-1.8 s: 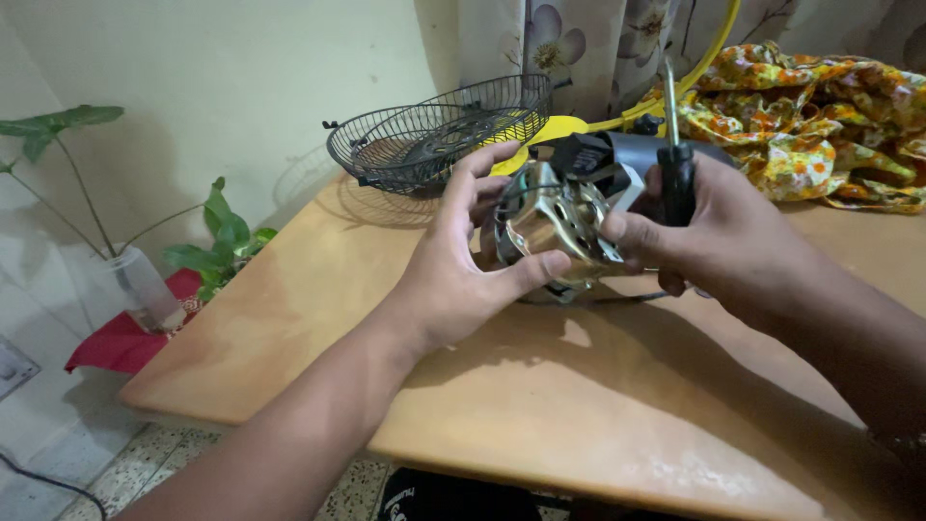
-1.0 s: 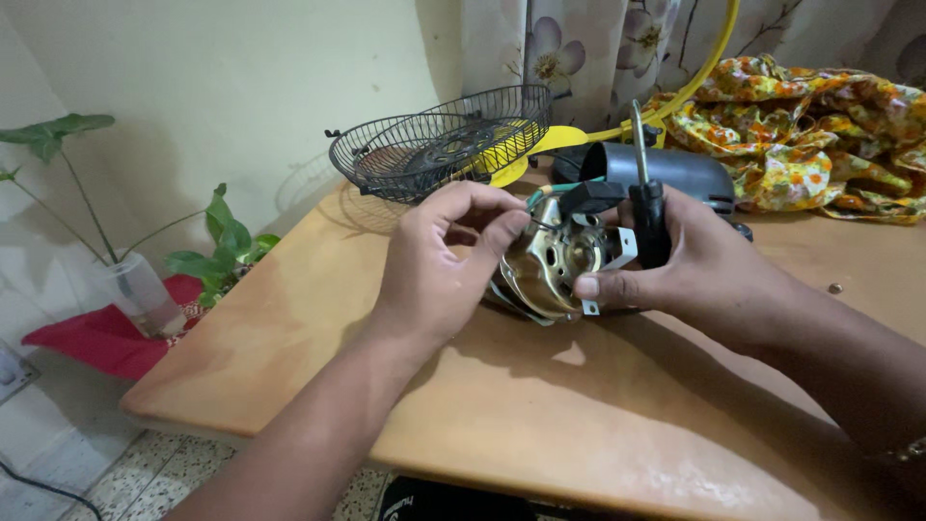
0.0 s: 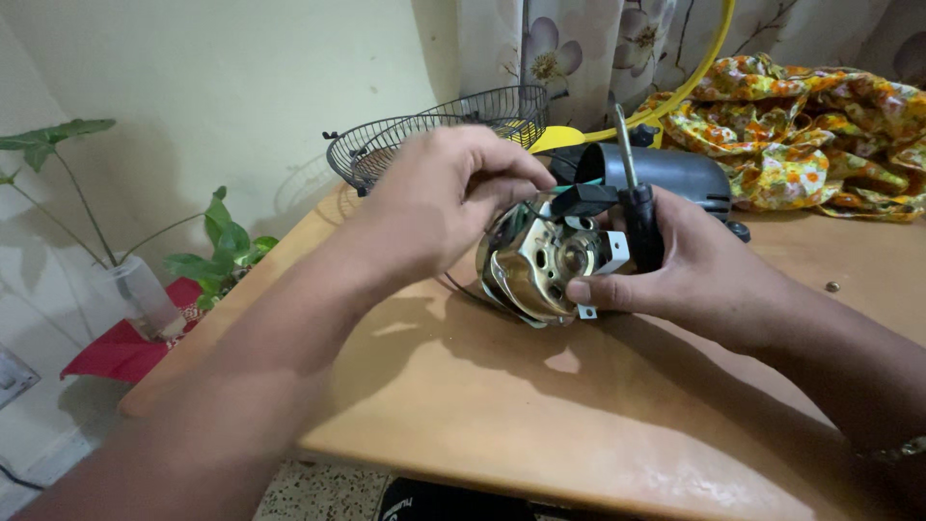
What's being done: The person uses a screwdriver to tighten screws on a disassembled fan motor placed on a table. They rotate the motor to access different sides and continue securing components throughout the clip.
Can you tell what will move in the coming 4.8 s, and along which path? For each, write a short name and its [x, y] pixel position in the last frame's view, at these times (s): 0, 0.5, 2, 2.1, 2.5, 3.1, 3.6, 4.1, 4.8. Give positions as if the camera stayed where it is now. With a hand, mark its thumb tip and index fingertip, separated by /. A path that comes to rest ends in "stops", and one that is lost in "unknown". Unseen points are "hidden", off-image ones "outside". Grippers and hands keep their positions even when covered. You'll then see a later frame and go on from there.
bent silver metal bracket: [612, 259] [611, 263] [623, 257] [622, 259] [633, 252] [632, 254] [629, 254] [626, 253] [620, 258]
left hand: [530, 190]/[548, 176] [535, 221]/[546, 199] [545, 192]/[538, 189] [536, 206]/[536, 193] [483, 246]/[490, 225] [479, 217]/[489, 208] [539, 209]/[541, 196] [562, 270]/[513, 178] [501, 224]/[514, 220]

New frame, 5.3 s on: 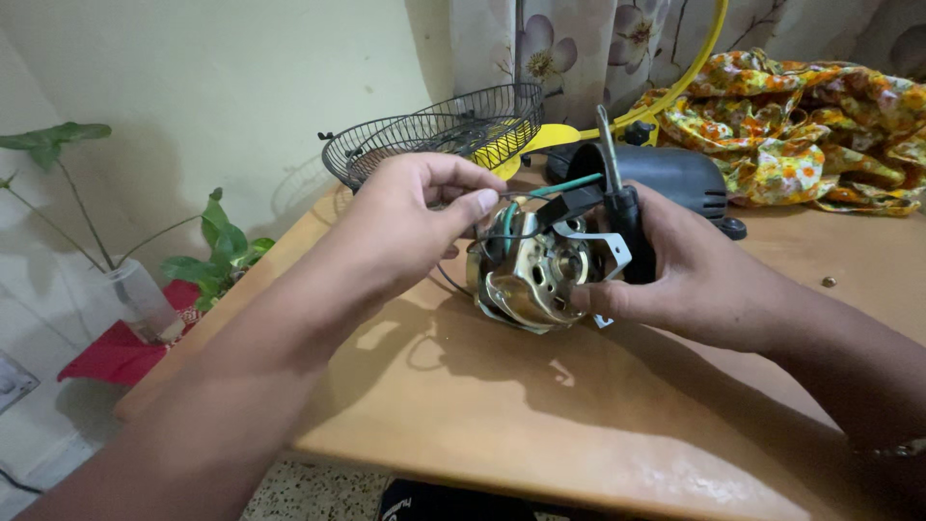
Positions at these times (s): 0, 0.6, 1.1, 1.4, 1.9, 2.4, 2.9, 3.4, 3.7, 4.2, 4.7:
brass-colored fan motor: [532, 269] [530, 279] [526, 273] [523, 252] [526, 209] [533, 218] stops
black-handled screwdriver: [621, 197] [619, 198] [617, 194] [620, 172] [618, 103] [632, 124] [628, 132] [637, 135] stops
bent silver metal bracket: [618, 255] [599, 279] [581, 266] [571, 220] [545, 155] [548, 163] [546, 159] [548, 167] stops
left hand: [497, 196]/[508, 189] [504, 231]/[520, 209] [520, 204]/[533, 181] [548, 360]/[518, 148] [565, 283]/[513, 125] [556, 294]/[532, 179] [553, 296]/[537, 190] [557, 299]/[543, 196] [556, 298]/[541, 205] [556, 299]/[537, 212] [556, 298]/[541, 214]
right hand: [581, 302]/[568, 223] [570, 332]/[552, 225] [565, 315]/[573, 231] [547, 267]/[564, 198] [544, 187]/[558, 171] [546, 190]/[575, 184] [564, 192]/[577, 202] [565, 199]/[581, 175] [564, 207]/[576, 195] [562, 207]/[580, 186] [560, 207]/[575, 199]

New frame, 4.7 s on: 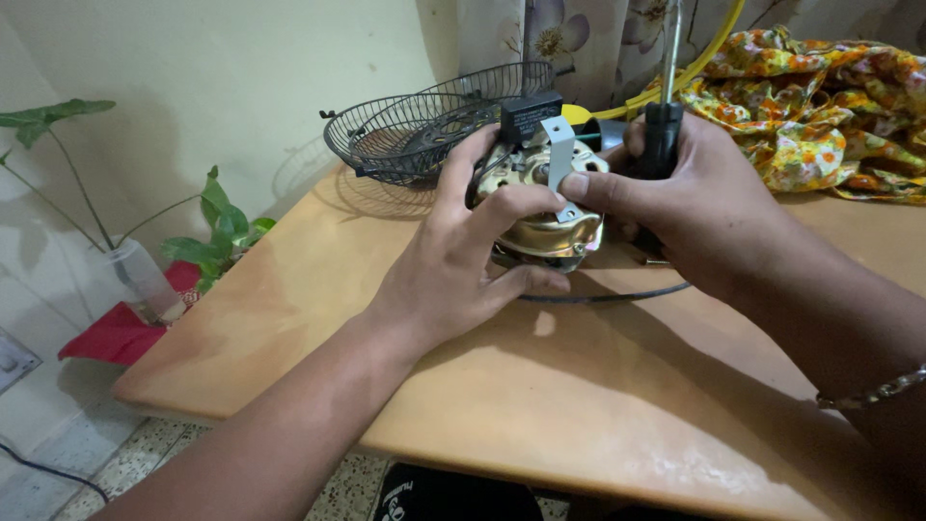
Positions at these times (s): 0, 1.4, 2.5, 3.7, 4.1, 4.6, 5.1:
black-handled screwdriver: [664, 113] [659, 113] [901, 187] [655, 136] [638, 153] [644, 181] [648, 194]
bent silver metal bracket: [560, 151] [565, 152] [558, 144] [559, 133] stops
left hand: [566, 285]/[554, 196] [570, 284]/[557, 197] [570, 282]/[554, 190] [574, 271]/[552, 176] stops
right hand: [573, 189]/[588, 182] [584, 192]/[610, 201] [840, 212]/[848, 218] [602, 182]/[603, 162] [587, 190]/[592, 172] [607, 212]/[590, 182] [604, 220]/[588, 175]

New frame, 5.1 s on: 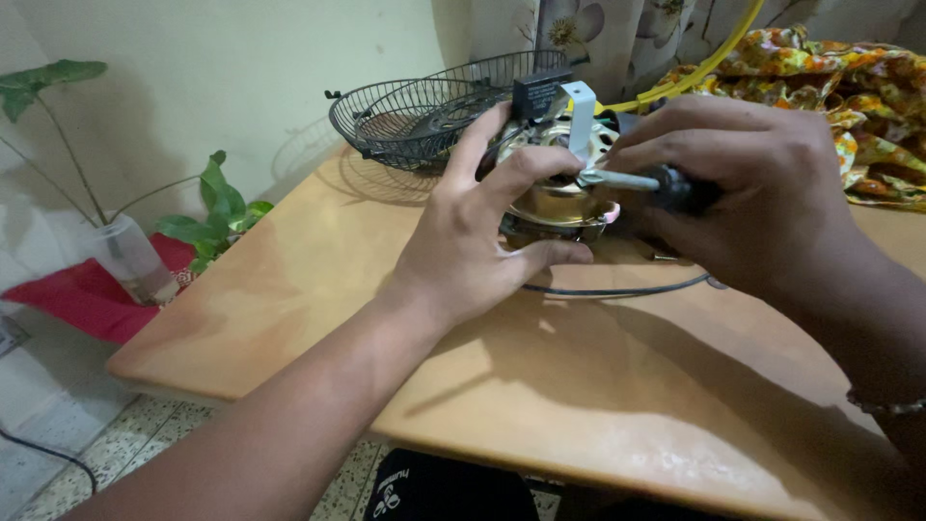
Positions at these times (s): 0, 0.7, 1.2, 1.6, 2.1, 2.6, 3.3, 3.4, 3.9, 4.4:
black-handled screwdriver: [667, 185] [670, 182] [669, 188] [675, 198] [703, 176] [742, 130] [728, 129] [727, 128] [696, 99] [701, 97]
bent silver metal bracket: [582, 117] [581, 117] [575, 118] [584, 121] [598, 128] stops
small metal screw: [583, 179] [581, 178] hidden hidden hidden [600, 188] stops
left hand: [586, 262]/[571, 162] [584, 260]/[573, 162] [577, 264]/[566, 167] [584, 263]/[577, 169] [587, 269]/[587, 180] stops
right hand: [619, 211]/[607, 163] [620, 208]/[601, 167] [614, 213]/[594, 175] [621, 215]/[610, 178] [640, 194]/[628, 157] [795, 149]/[766, 101] [756, 122]/[715, 91] [751, 118]/[713, 92] [737, 107]/[688, 94] [726, 102]/[677, 98]

